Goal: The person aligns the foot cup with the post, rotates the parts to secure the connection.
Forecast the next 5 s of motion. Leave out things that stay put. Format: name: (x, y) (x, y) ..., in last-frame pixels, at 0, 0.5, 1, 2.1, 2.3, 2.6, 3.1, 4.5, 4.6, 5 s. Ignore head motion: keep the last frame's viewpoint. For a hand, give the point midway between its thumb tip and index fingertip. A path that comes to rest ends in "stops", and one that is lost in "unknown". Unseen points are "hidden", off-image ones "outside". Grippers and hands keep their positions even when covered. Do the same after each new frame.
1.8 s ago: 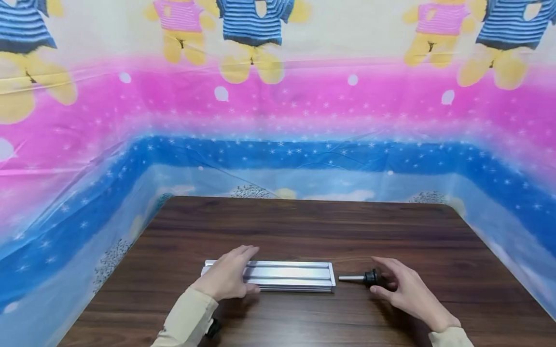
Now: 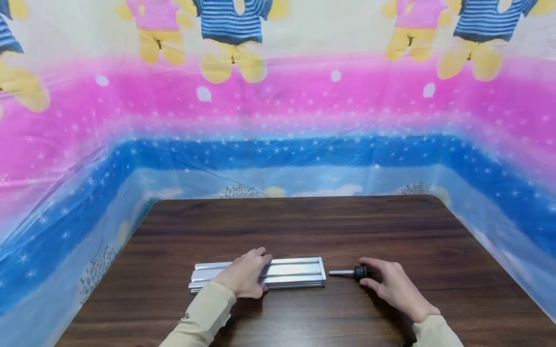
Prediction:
silver aluminum extrusion post: (259, 274) (257, 271) (256, 277) (252, 281) (252, 282) (251, 284) stops
left hand: (263, 268) (262, 265) (262, 269) (258, 273) (259, 274) (259, 276) stops

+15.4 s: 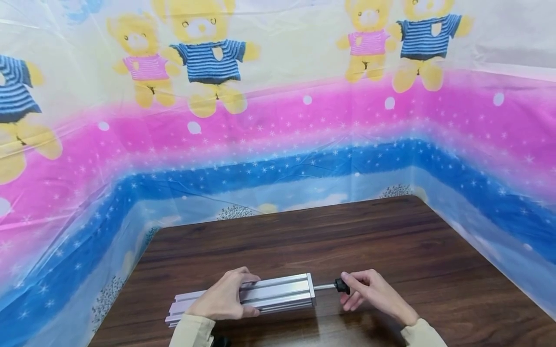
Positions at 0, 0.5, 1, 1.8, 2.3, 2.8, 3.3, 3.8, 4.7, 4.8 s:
black foot cup with threaded metal stem: (336, 285) (337, 288) (339, 287) (341, 291) (341, 277) (340, 279) (337, 280) (332, 282) (324, 277) (323, 276)
right hand: (333, 277) (333, 278) (334, 281) (336, 282) (338, 273) (335, 270) (330, 267) (328, 267) (319, 266) (318, 265)

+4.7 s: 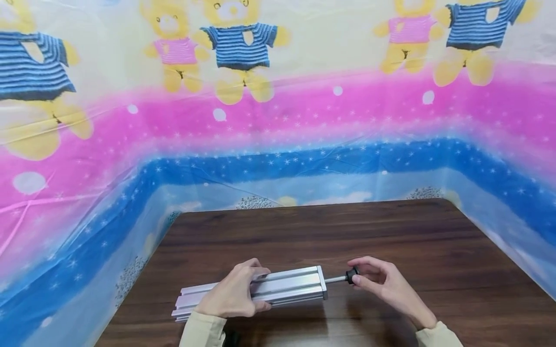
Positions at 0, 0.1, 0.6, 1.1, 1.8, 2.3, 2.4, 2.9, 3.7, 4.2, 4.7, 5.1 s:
black foot cup with threaded metal stem: (347, 278) (346, 276) (347, 281) (354, 274) (356, 279) (359, 276) (359, 277) (359, 279) (357, 283) (354, 279) stops
right hand: (342, 265) (341, 265) (343, 270) (350, 267) (353, 270) (354, 266) (354, 268) (356, 270) (354, 269) (351, 269) (351, 265) (353, 264)

